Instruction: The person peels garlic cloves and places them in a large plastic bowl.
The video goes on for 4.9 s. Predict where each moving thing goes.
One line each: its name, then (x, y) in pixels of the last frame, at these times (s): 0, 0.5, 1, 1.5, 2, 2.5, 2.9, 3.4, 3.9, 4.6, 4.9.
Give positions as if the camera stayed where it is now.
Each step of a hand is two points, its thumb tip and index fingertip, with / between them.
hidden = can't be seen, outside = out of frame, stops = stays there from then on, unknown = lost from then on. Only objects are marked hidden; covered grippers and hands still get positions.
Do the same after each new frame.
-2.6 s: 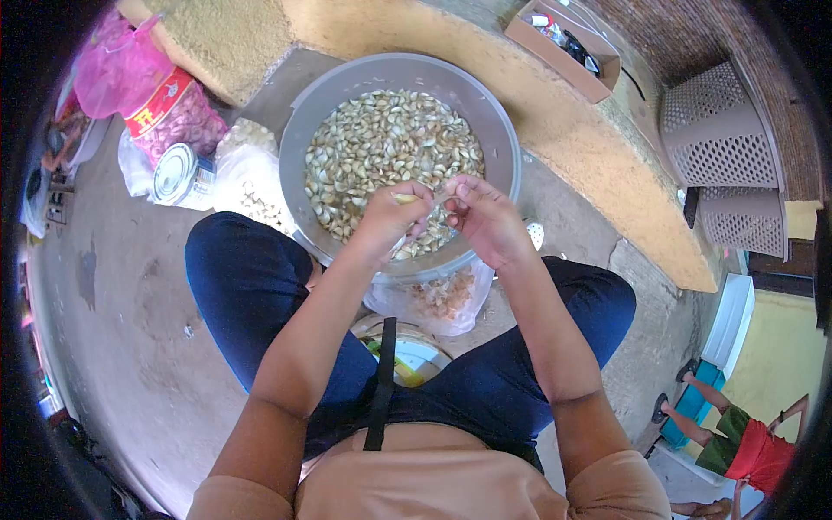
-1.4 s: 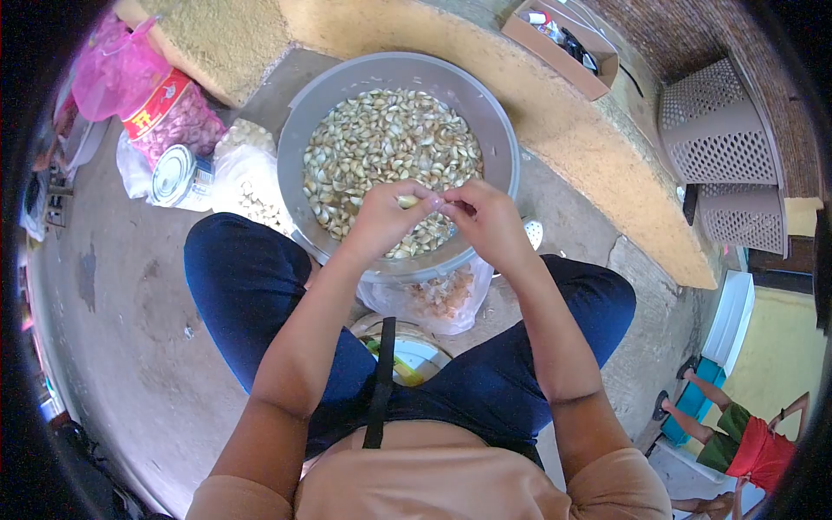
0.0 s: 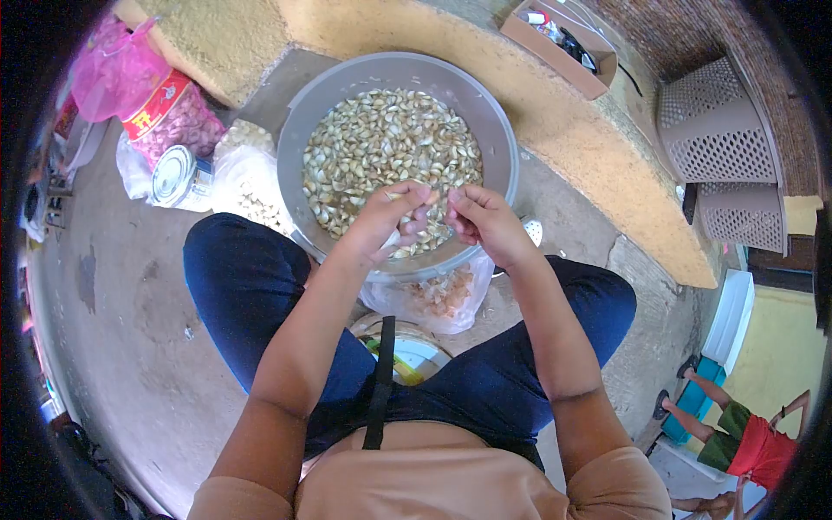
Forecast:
handful of garlic cloves: (395, 218) (396, 221) (398, 215) (399, 215) (400, 214) (406, 203) stops
left hand: (423, 189)/(429, 200) (417, 183)/(425, 193) (426, 187)/(432, 194) (428, 184)/(432, 192) (432, 192)/(432, 197) (437, 191)/(436, 201) (436, 193)/(435, 201) (433, 189)/(433, 198) (436, 191)/(435, 203) (436, 195)/(433, 205) (439, 197)/(435, 207)
right hand: (450, 198)/(449, 217) (454, 280)/(451, 268) (452, 199)/(447, 193) (444, 203)/(448, 195) (448, 205)/(451, 200) (448, 208)/(454, 200) (449, 203)/(452, 197) (446, 204)/(450, 196) (447, 202)/(451, 195) (448, 208)/(447, 209) (455, 202)/(449, 209)

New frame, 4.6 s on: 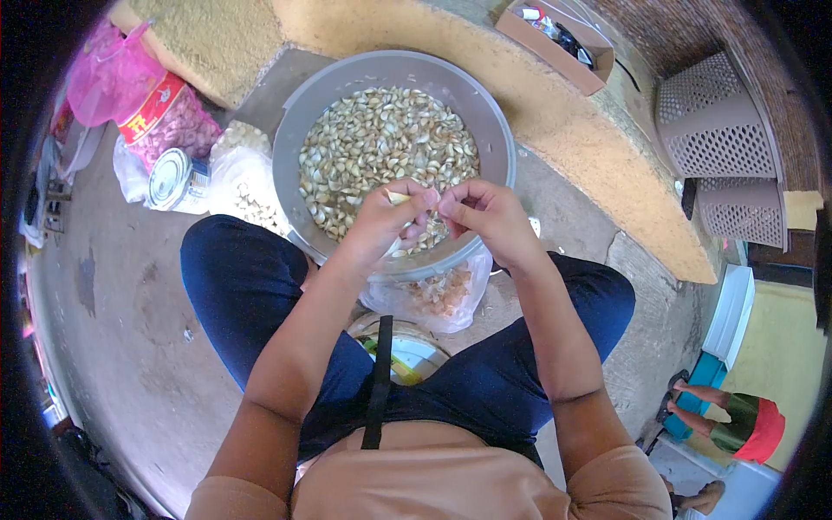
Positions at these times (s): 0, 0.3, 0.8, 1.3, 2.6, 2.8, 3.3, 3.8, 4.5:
left hand: (430, 194)/(427, 204) (432, 196)/(429, 207) (428, 194)/(438, 194) (428, 191)/(433, 189) (424, 213)/(420, 202) (425, 214)/(421, 204) (419, 206)/(419, 204) (432, 198)/(435, 202) (443, 211)/(448, 210)
right hand: (442, 207)/(441, 209) (449, 202)/(443, 208) (469, 222)/(475, 218) (445, 225)/(439, 225) (441, 213)/(442, 205) (438, 215)/(438, 203) (439, 213)/(435, 203) (452, 210)/(446, 197) (455, 220)/(458, 194)

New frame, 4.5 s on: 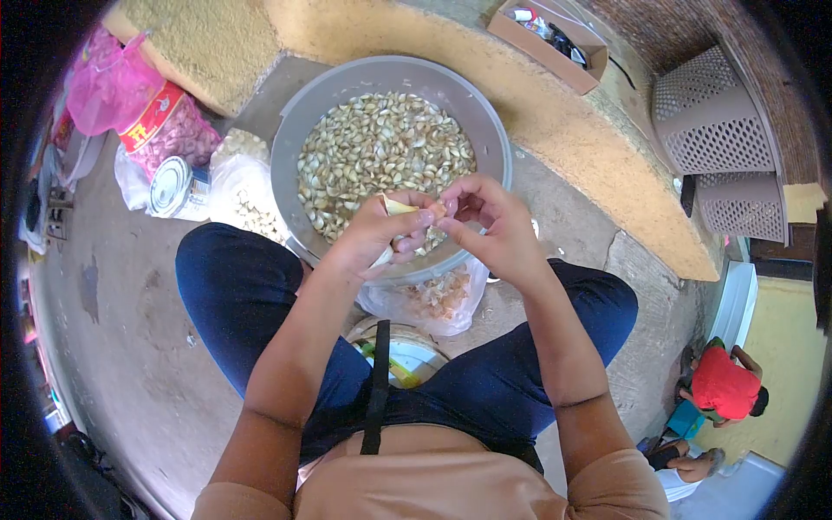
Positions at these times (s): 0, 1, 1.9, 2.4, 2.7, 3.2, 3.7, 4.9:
yellow-green handled knife: (395, 369) (395, 369) (395, 369) (392, 383) (398, 366) (418, 309) (417, 306) (458, 299)
garlic clove: (437, 209) (445, 213) (390, 178) (366, 191) (356, 207) (354, 245) (395, 286) (428, 282)
handful of garlic cloves: (395, 213) (412, 215) (355, 194) (330, 209) (321, 234) (315, 266) (351, 283) (384, 283)
left hand: (432, 213)/(437, 212) (443, 224)/(441, 213) (387, 186)/(382, 183) (367, 200)/(365, 192) (351, 214)/(355, 208) (344, 248)/(354, 244) (387, 292)/(389, 287) (422, 294)/(419, 284)
right hand: (443, 222)/(446, 196) (452, 222)/(457, 191) (383, 337)/(398, 325) (366, 351)/(369, 339) (373, 348)/(378, 337) (412, 243)/(407, 246) (398, 299)/(407, 279) (429, 296)/(446, 279)

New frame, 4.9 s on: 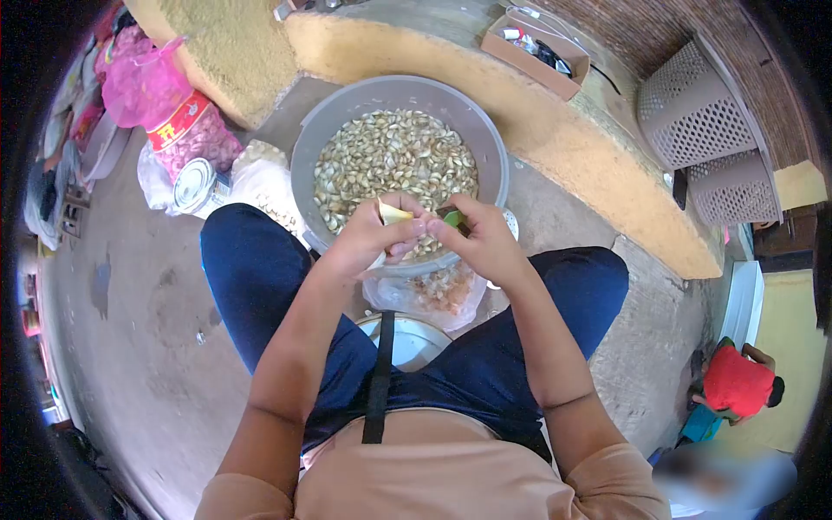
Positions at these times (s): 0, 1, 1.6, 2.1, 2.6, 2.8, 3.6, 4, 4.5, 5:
yellow-green handled knife: (452, 220) (435, 235) (452, 239) (465, 242) (455, 218) (456, 215) (462, 228) (462, 216) (458, 217) (459, 238)
garlic clove: (429, 220) (418, 228) (420, 206) (431, 204) (431, 208) (432, 208) (423, 204) (429, 204) (434, 208) (433, 213)
handful of garlic cloves: (393, 217) (394, 224) (387, 219) (398, 220) (405, 209) (404, 208) (399, 204) (402, 203) (408, 209) (406, 212)
left hand: (424, 224)/(422, 221) (411, 235)/(418, 232) (410, 203)/(416, 205) (424, 205)/(434, 198) (428, 207)/(432, 210) (428, 207)/(432, 209) (421, 203)/(425, 214) (424, 201)/(427, 207) (430, 206)/(432, 211) (431, 212)/(435, 222)
right hand: (430, 229)/(444, 224) (414, 246)/(432, 235) (412, 235)/(434, 222) (435, 211)/(440, 220) (435, 225)/(443, 216) (436, 220)/(441, 213) (440, 212)/(441, 208) (439, 213)/(443, 203) (439, 216)/(447, 208) (438, 213)/(439, 219)

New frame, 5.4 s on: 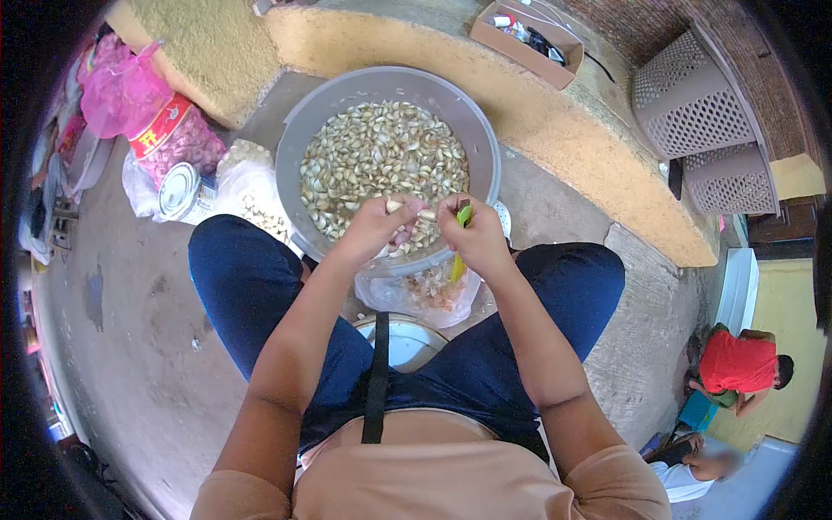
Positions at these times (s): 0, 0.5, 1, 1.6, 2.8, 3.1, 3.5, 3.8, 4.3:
yellow-green handled knife: (462, 240) (451, 221) (471, 229) (448, 226) (459, 253) (461, 259) (434, 237) (440, 233) (453, 235)
handful of garlic cloves: (394, 208) (402, 216) (391, 218) hidden (343, 215) (359, 230) (375, 245) (376, 241) (370, 234)
garlic clove: hidden hidden hidden hidden (349, 204) (365, 214) (391, 224) (402, 215) (405, 202)
left hand: (419, 203)/(425, 213) (427, 222)/(426, 220) (418, 231)/(423, 229) (216, 179)/(203, 181) (350, 183)/(374, 204) (360, 192)/(391, 213) (386, 195)/(404, 228) (389, 193)/(407, 217) (393, 200)/(404, 210)
right hand: (436, 215)/(437, 215) (428, 221)/(436, 211) (453, 198)/(454, 201) (442, 235)/(452, 228) (451, 277)/(458, 271) (432, 246)/(443, 242) (399, 225)/(403, 210) (404, 220)/(409, 211) (415, 212)/(429, 215)

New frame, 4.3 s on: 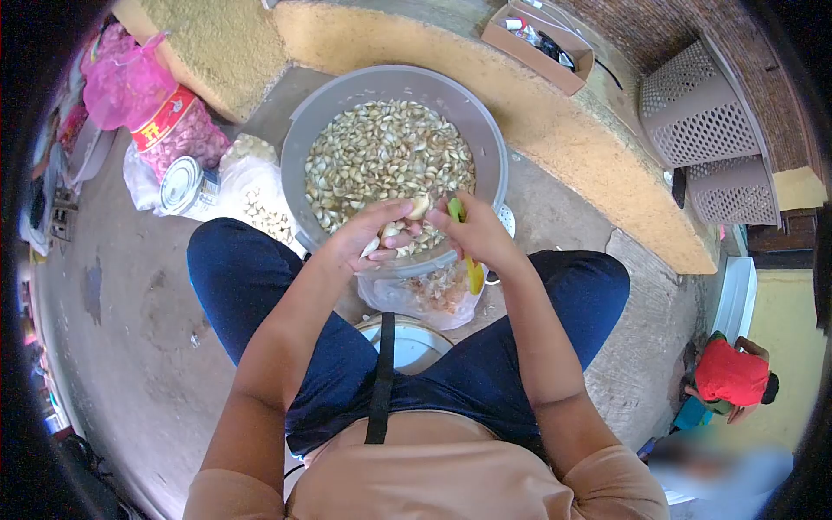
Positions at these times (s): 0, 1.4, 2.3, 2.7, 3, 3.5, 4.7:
yellow-green handled knife: (465, 242) (433, 222) (454, 227) (447, 215) (461, 239) stops
handful of garlic cloves: (382, 238) (383, 237) (393, 237) (395, 215) (393, 214) (381, 229) (388, 207)
right hand: (428, 217)/(442, 220) (409, 225)/(433, 221) (428, 217)/(430, 201) (427, 220)/(432, 201) (427, 215)/(429, 206) (446, 206)/(428, 193) (428, 217)/(427, 205)

